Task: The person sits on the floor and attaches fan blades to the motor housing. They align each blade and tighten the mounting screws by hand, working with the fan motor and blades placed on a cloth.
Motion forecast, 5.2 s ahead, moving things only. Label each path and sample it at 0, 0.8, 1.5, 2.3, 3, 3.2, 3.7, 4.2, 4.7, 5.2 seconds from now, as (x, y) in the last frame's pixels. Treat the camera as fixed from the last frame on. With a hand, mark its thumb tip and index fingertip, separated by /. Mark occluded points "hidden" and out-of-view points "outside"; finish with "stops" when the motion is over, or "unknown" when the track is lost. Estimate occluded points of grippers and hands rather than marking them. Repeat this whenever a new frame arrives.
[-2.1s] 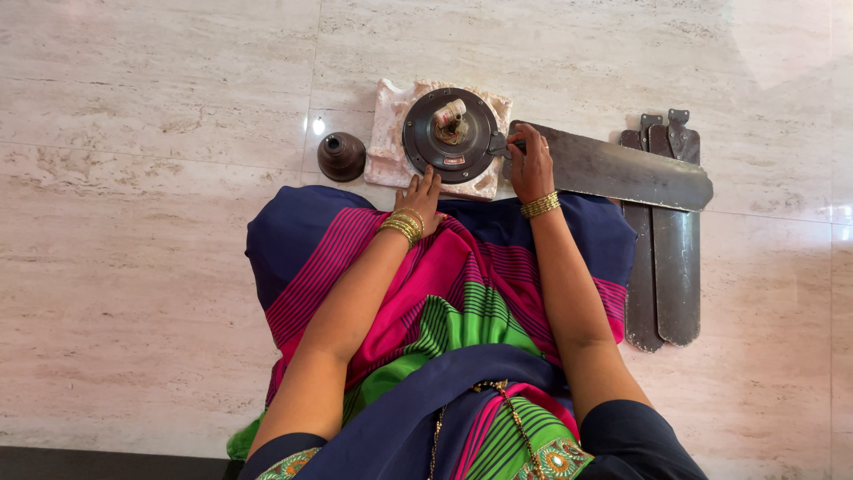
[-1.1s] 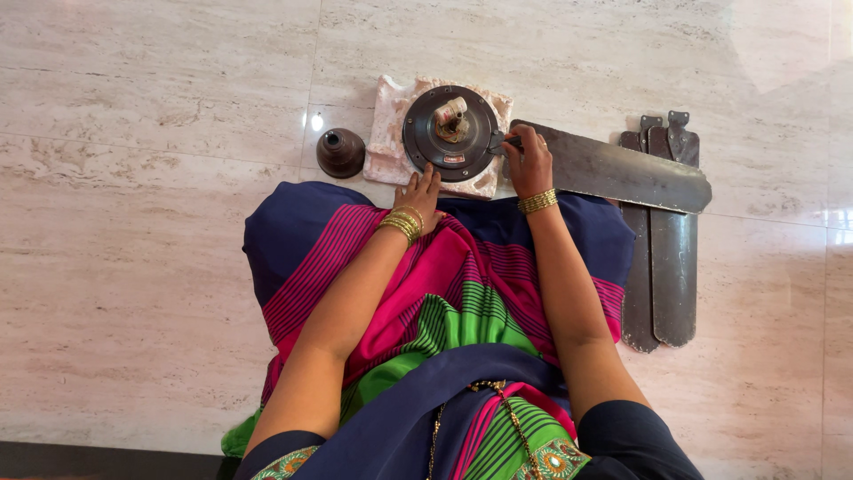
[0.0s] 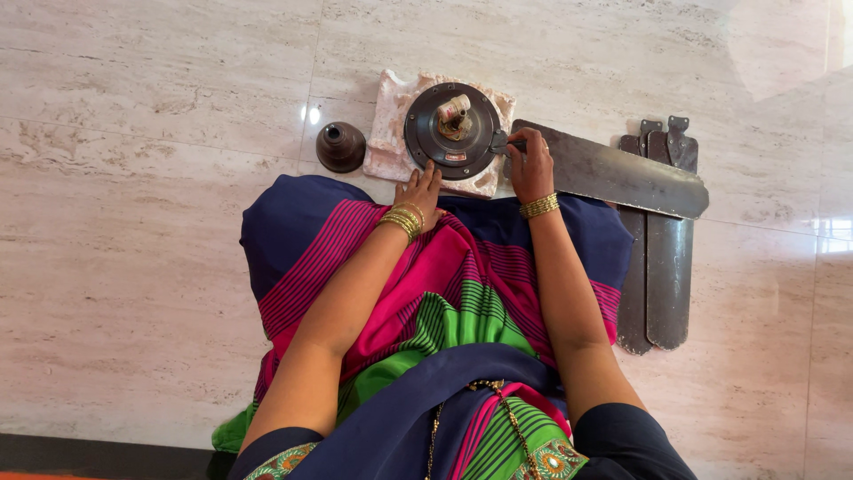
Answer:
left hand: (440, 216)/(438, 170) (446, 207)/(442, 169) (452, 198)/(450, 157) (452, 201)/(452, 157) stops

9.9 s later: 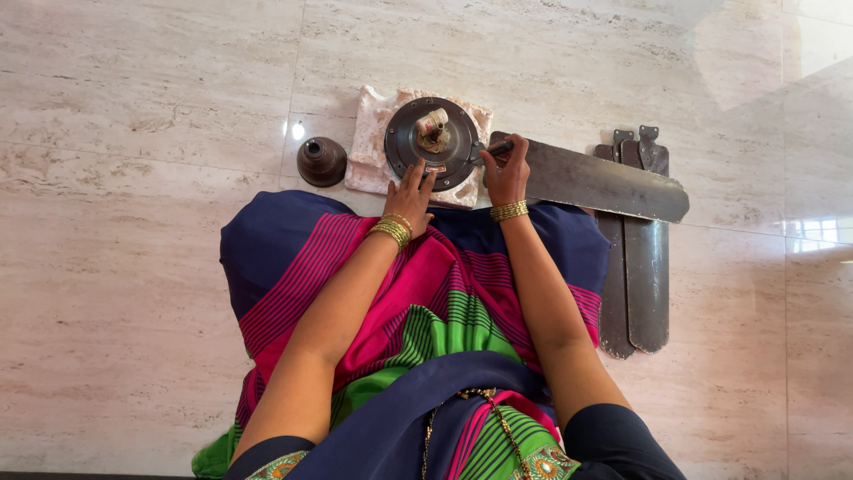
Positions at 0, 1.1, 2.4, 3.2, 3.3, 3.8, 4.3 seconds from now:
black-handled screwdriver: (497, 149) (483, 151) (489, 156) (474, 163) (478, 161) (483, 169) (491, 161)
right hand: (481, 150)/(506, 137) (477, 151)/(488, 144) (481, 155)/(493, 147) (461, 163)/(475, 160) (464, 156)/(483, 156) (462, 158)/(495, 174) (474, 157)/(491, 155)

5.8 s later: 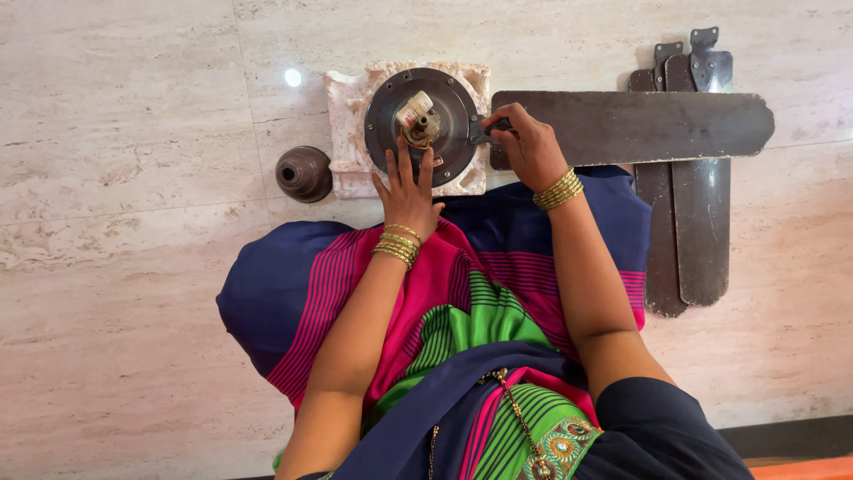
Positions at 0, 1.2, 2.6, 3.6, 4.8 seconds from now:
right hand: (496, 129)/(495, 118) (510, 120)/(508, 98) (476, 115)/(485, 93) (485, 111)/(496, 102) (484, 110)/(489, 94)

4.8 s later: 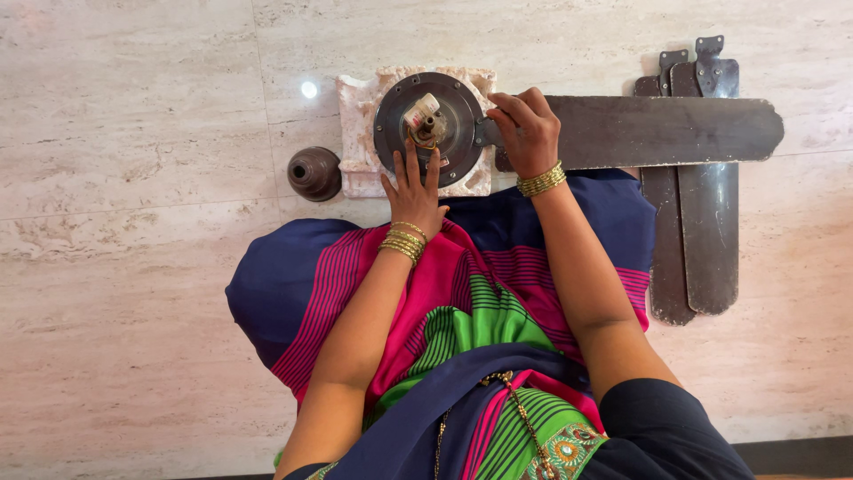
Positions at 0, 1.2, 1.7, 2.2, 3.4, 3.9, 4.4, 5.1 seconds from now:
right hand: (489, 108)/(493, 93) (489, 110)/(495, 104) (497, 108)/(516, 119) (492, 119)/(496, 121) (494, 111)/(503, 116) (495, 112)/(499, 118) stops

